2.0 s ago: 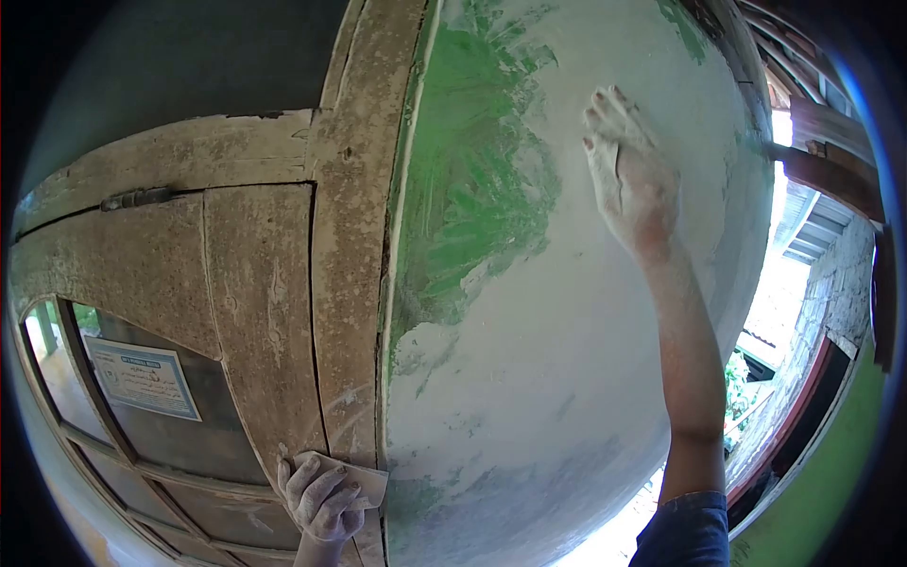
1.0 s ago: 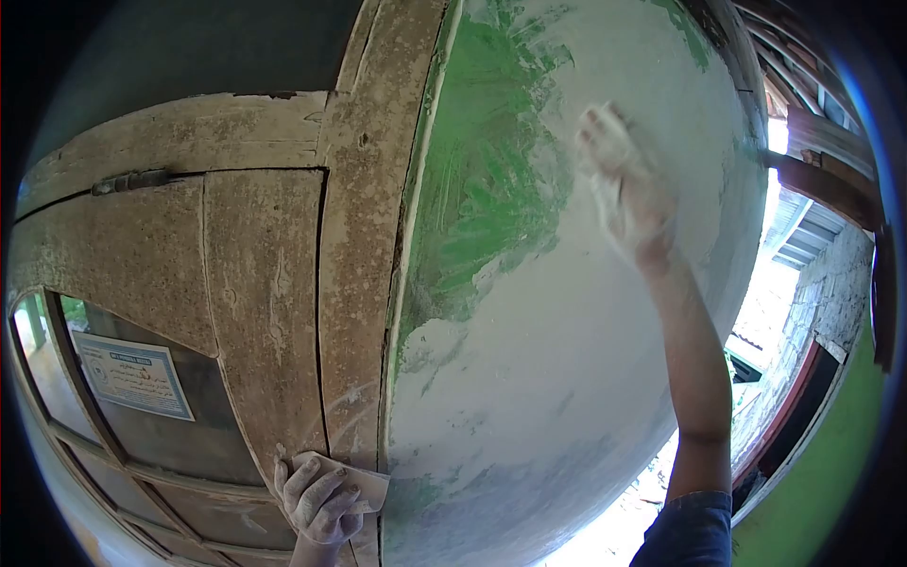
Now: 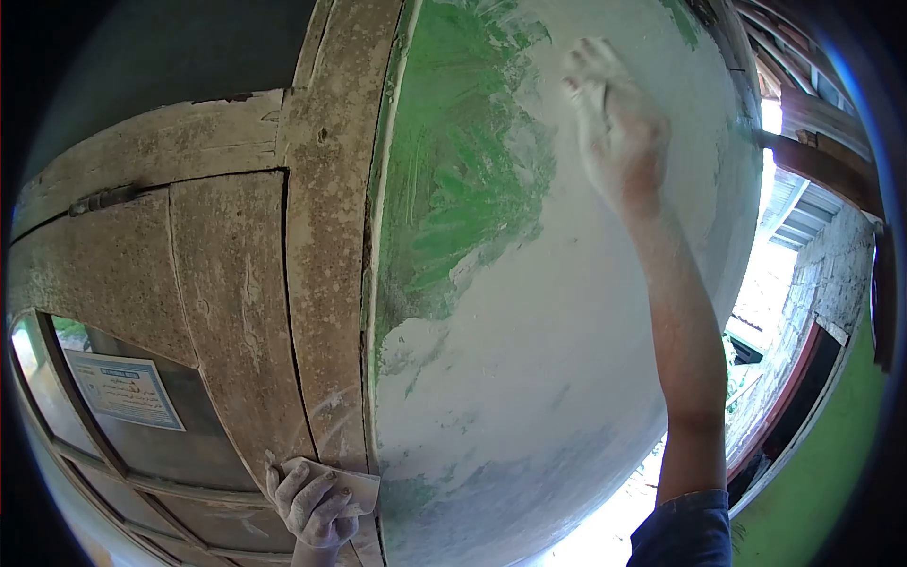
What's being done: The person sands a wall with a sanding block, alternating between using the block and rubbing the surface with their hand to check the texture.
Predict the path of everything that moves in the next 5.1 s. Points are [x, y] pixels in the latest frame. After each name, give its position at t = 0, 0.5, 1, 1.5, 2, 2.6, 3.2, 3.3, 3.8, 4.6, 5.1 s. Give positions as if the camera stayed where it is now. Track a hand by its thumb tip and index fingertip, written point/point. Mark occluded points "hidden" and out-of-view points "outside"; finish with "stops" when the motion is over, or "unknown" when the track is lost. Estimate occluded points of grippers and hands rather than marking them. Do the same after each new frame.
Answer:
folded dusty white sandpaper: [594, 77] [551, 65] [585, 33] [583, 14] [570, 0] outside outside outside outside [457, 117] [511, 264]
right hand: [576, 83]/[567, 72] [543, 80]/[536, 73] [573, 53]/[563, 37] [569, 22]/[558, 1] outside outside outside outside outside [455, 174]/[420, 150] [484, 314]/[472, 279]

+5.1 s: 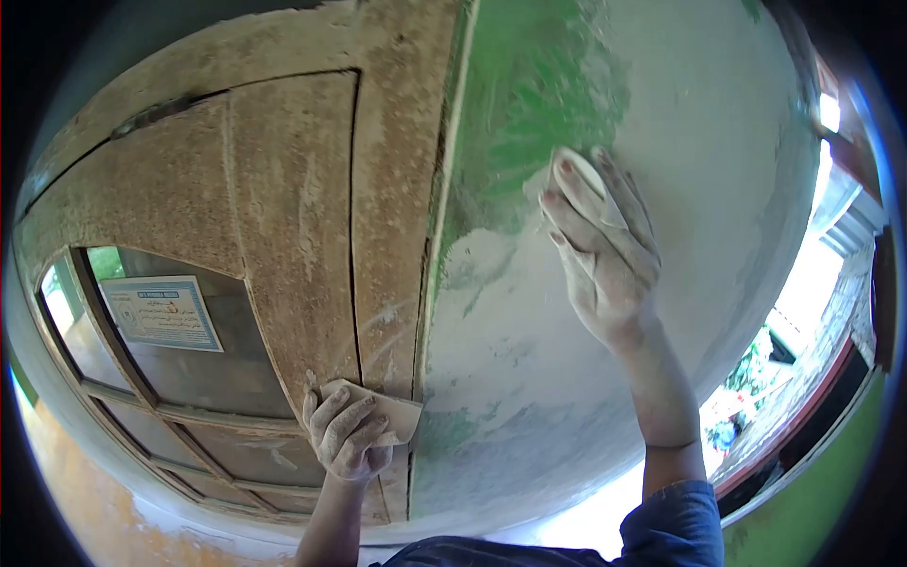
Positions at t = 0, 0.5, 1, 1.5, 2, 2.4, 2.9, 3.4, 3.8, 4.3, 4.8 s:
folded dusty white sandpaper: [584, 187] [492, 247] [498, 241] [583, 200] [630, 247] [639, 264] [574, 355] [550, 347] [651, 272] [657, 267] [666, 272]
right hand: [553, 236]/[544, 198] [461, 288]/[452, 262] [476, 271]/[466, 250] [535, 245]/[534, 222] [583, 271]/[594, 244] [609, 284]/[617, 266] [549, 367]/[554, 361] [534, 366]/[519, 347] [629, 296]/[631, 285] [628, 317]/[642, 272] [639, 298]/[653, 280]

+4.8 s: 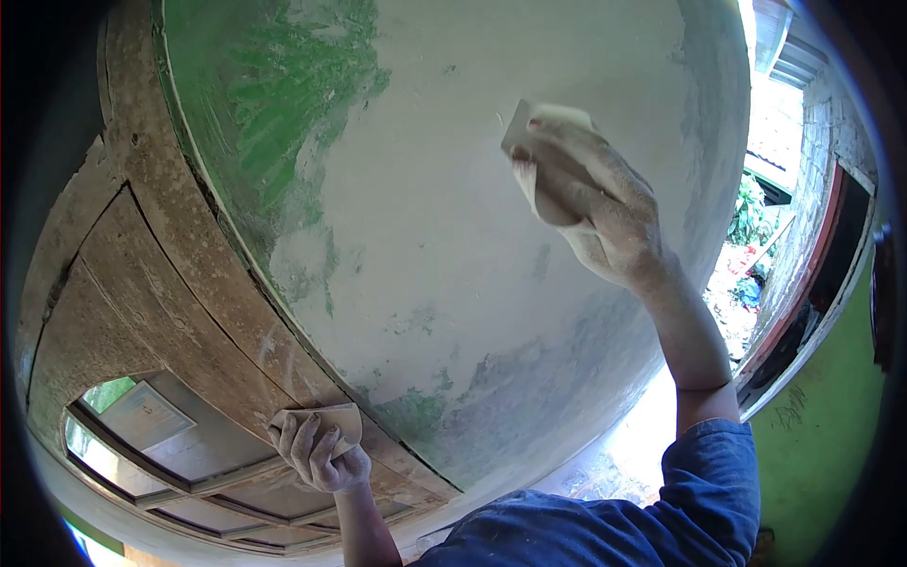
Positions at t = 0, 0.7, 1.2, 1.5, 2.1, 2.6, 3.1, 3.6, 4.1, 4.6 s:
folded dusty white sandpaper: [548, 160] [485, 203] [515, 180] [505, 187] [550, 162] [592, 143] [559, 206] [522, 195] [570, 114] [613, 111]
right hand: [533, 205]/[530, 178] [482, 213]/[465, 201] [509, 194]/[504, 188] [516, 189]/[506, 174] [554, 189]/[547, 173] [552, 196]/[552, 179] [528, 247]/[530, 238] [520, 189]/[528, 185] [553, 140]/[553, 133] [578, 140]/[574, 114]

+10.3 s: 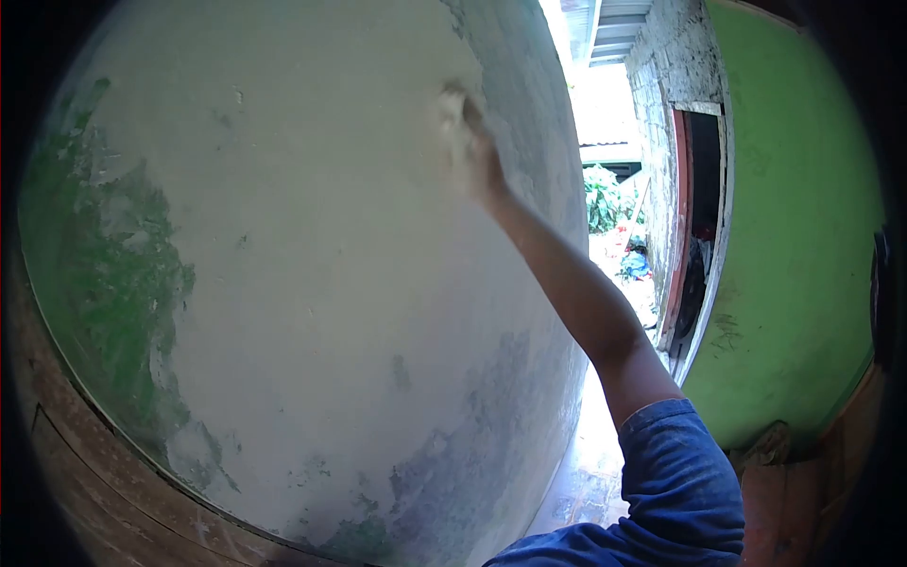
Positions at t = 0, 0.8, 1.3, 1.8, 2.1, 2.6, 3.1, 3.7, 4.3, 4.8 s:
folded dusty white sandpaper: [456, 113] [434, 90] [339, 41] [343, 11] [221, 132] [330, 302] [473, 240] [461, 359] [461, 289] [468, 289]
right hand: [440, 127]/[432, 99] [425, 102]/[420, 73] [331, 61]/[314, 43] [313, 34]/[308, 16] [230, 176]/[204, 147] [337, 273]/[295, 253] [486, 243]/[470, 227] [441, 375]/[440, 346] [441, 314]/[431, 289] [454, 315]/[447, 283]

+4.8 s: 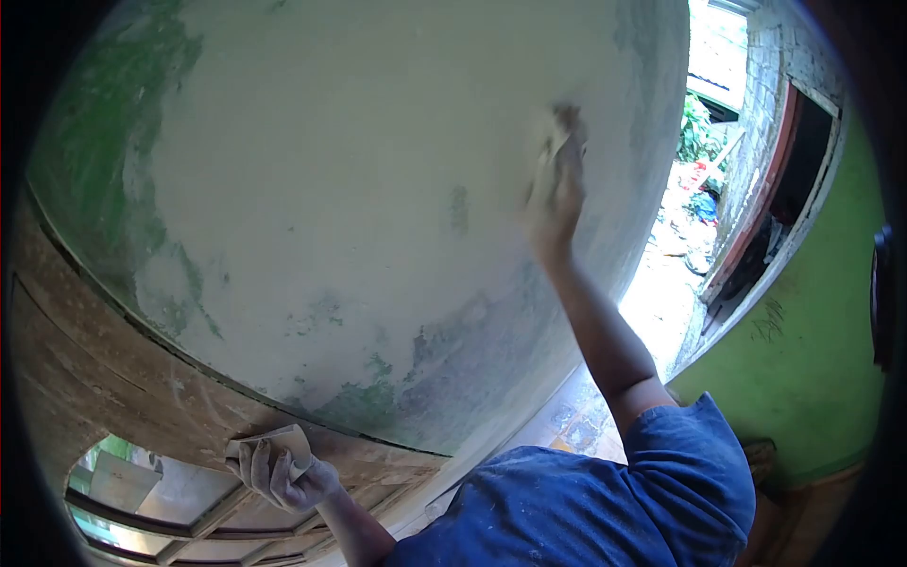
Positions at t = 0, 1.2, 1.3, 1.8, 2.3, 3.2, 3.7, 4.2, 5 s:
folded dusty white sandpaper: [561, 139] outside outside outside hidden hidden hidden [509, 230] [558, 178]
left hand: [299, 451]/[282, 456] [300, 465]/[285, 459] stops
right hand: [538, 164]/[537, 125] [482, 30]/outside outside outside unknown

